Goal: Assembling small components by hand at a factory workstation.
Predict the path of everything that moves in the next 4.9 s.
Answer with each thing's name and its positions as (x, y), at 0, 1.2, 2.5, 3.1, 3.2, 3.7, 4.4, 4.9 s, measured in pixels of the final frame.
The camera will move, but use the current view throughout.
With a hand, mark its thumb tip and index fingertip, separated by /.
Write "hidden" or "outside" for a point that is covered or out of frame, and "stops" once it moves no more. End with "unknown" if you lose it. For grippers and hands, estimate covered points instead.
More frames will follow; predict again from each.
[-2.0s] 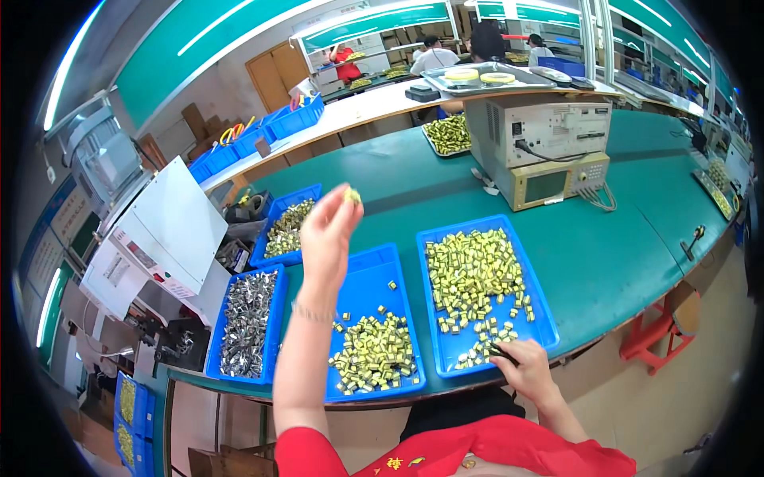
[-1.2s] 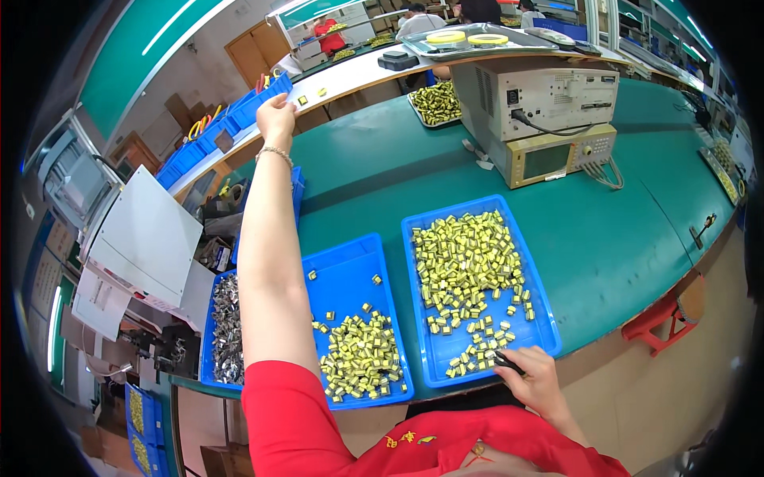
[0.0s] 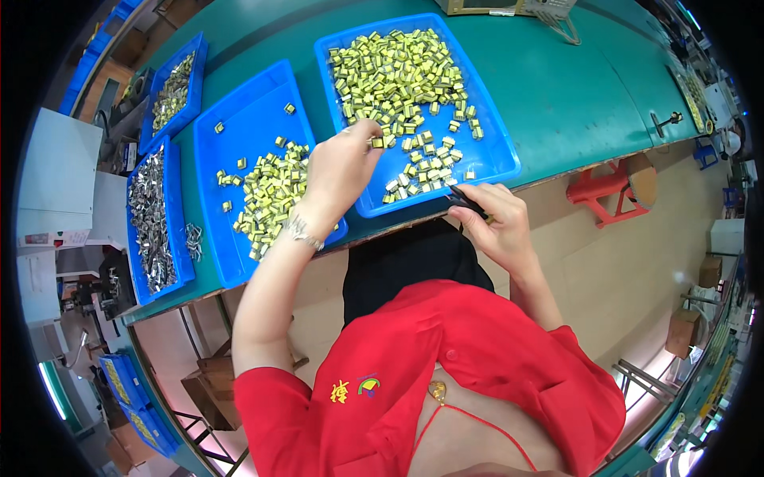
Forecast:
small black cutters with yellow handles: (468, 204) (384, 228) (401, 204) (456, 171) (463, 164) (472, 153) (390, 220) (392, 217)
small yellow-taped transformer: outside outside outside outside outside outside (358, 220) (363, 220)
small yellow-taped transformer: (377, 142) (362, 231) (322, 197) hidden hidden hidden (337, 243) (332, 242)
left hand: (368, 153)/(372, 145) (367, 243)/(356, 216) (320, 212)/(310, 185) outside outside (242, 6)/outside (363, 234)/(356, 203) (375, 233)/(360, 204)
right hand: (452, 212)/(459, 190) (393, 238)/(384, 217) (401, 221)/(397, 201) (445, 187)/(440, 164) (454, 181)/(448, 157) (463, 170)/(460, 145) (396, 234)/(393, 208) (397, 228)/(392, 207)

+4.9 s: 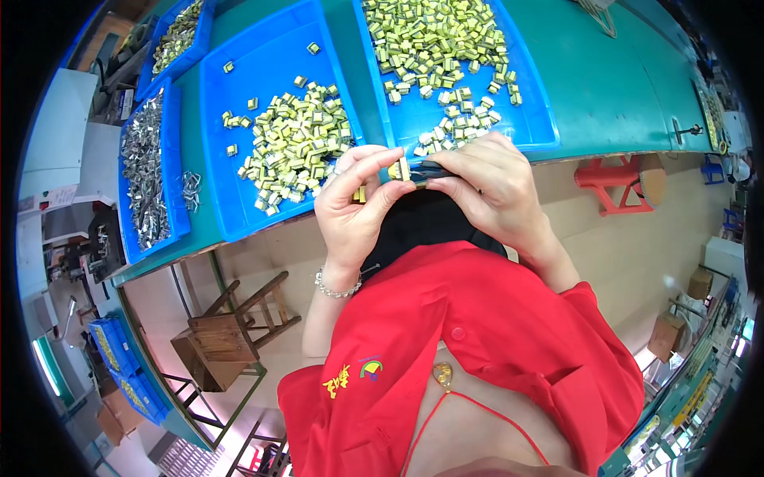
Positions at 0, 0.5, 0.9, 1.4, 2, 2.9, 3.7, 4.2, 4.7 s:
small black cutters with yellow handles: (432, 171) (434, 175) (432, 173) (473, 152) (493, 137) (494, 175) (520, 160) (504, 153) (443, 167)
small yellow-taped transformer: (399, 171) (406, 174) (407, 170) outside hidden hidden hidden hidden hidden
small yellow-taped transformer: (359, 193) (363, 200) (364, 198) outside hidden hidden hidden hidden hidden
small yellow-taped transformer: hidden hidden hidden hidden hidden hidden hidden (423, 96) (376, 168)
left hand: (408, 187)/(396, 153) (412, 186)/(402, 154) (414, 186)/(406, 153) outside unknown
right hand: (435, 184)/(435, 160) (434, 186)/(436, 165) (433, 186)/(435, 165) (457, 168)/(463, 142) (479, 150)/(479, 126) (475, 189)/(476, 161) (503, 170)/(504, 144) (490, 163)/(491, 140) (430, 186)/(429, 157)

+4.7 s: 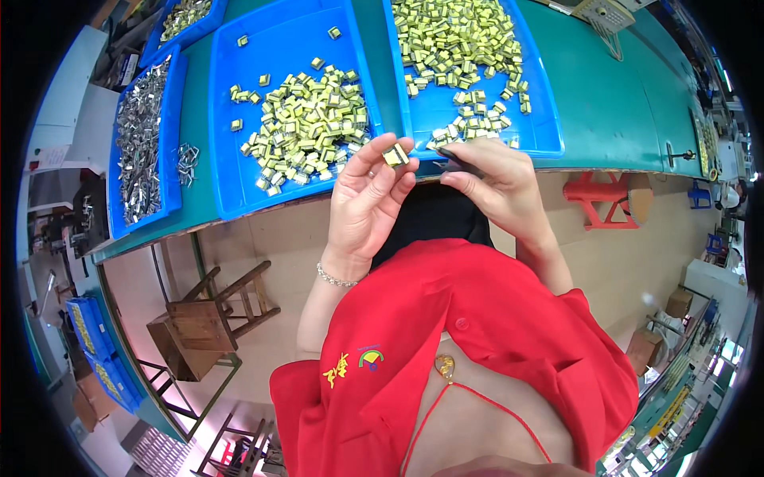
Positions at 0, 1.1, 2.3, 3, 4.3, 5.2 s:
small black cutters with yellow handles: (460, 162) (469, 159) (476, 162) (462, 161) (436, 167) (485, 146)
small yellow-taped transformer: (395, 155) (409, 161) (413, 168) (418, 173) (408, 159) hidden
left hand: (385, 172)/(388, 136) (395, 172)/(406, 144) (389, 167)/(420, 153) (393, 174)/(416, 155) (403, 174)/(400, 147) (414, 89)/(411, 79)
right hand: (445, 179)/(447, 151) (451, 167)/(449, 149) (446, 161)/(443, 155) (435, 170)/(431, 159) (440, 182)/(443, 158) (473, 162)/(483, 136)

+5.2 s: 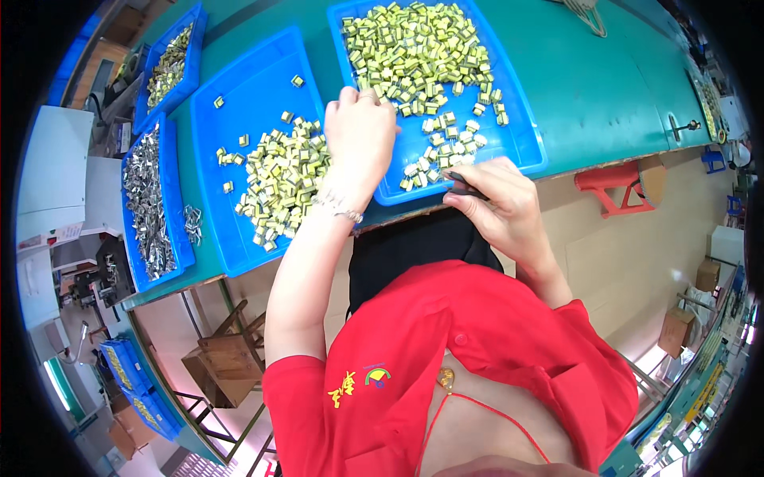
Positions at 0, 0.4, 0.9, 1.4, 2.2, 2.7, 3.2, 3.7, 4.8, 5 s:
small black cutters with yellow handles: (462, 184) (474, 181) (478, 180) (486, 177) (439, 182) (426, 191) (425, 192) (432, 196) (473, 169) (485, 171)
small yellow-taped transformer: hidden hidden (379, 128) (387, 173) (385, 180) (391, 189) (400, 193) (399, 193) hidden hidden
left hand: (392, 124)/(387, 114) (396, 120)/(396, 117) (377, 137)/(368, 123) (375, 179)/(376, 155) (385, 195)/(379, 157) (399, 207)/(389, 172) (406, 209)/(401, 177) (401, 204)/(395, 174) (388, 129)/(386, 121) (365, 124)/(362, 107)
right hand: (452, 202)/(458, 174) (456, 196)/(460, 172) (458, 194)/(464, 170) (468, 185)/(467, 154) (438, 197)/(436, 172) (428, 203)/(425, 181) (429, 204)/(427, 185) (434, 207)/(434, 185) (458, 186)/(467, 159) (464, 186)/(474, 160)

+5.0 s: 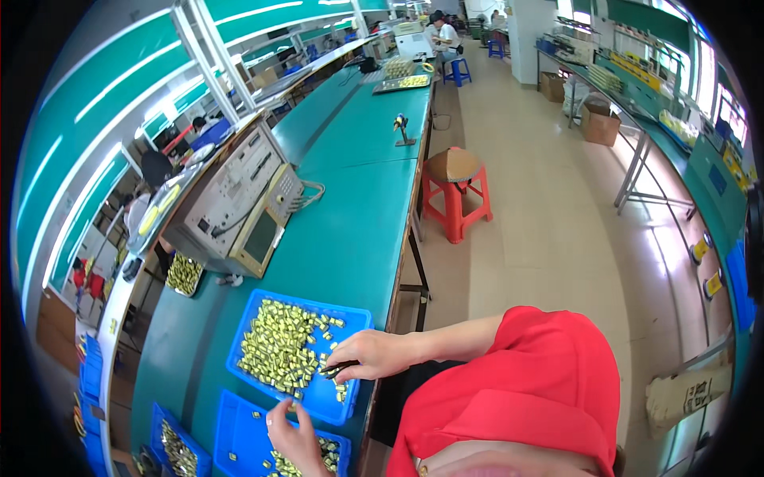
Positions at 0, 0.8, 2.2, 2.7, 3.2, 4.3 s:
small black cutters with yellow handles: (340, 367) (350, 371) (344, 396) (348, 399) (340, 327) (337, 284)
small yellow-taped transformer: (292, 405) (307, 415) (337, 409) (339, 410) hidden hidden
left hand: (297, 408)/(287, 404) (309, 417)/(294, 406) (348, 411)/(325, 405) (351, 413)/(329, 406) (304, 453)/(289, 451) (300, 469)/(284, 465)
right hand: (340, 384)/(333, 369) (351, 385)/(339, 375) (354, 398)/(338, 391) (358, 399)/(345, 392) (341, 338)/(328, 329) (338, 287)/(335, 278)

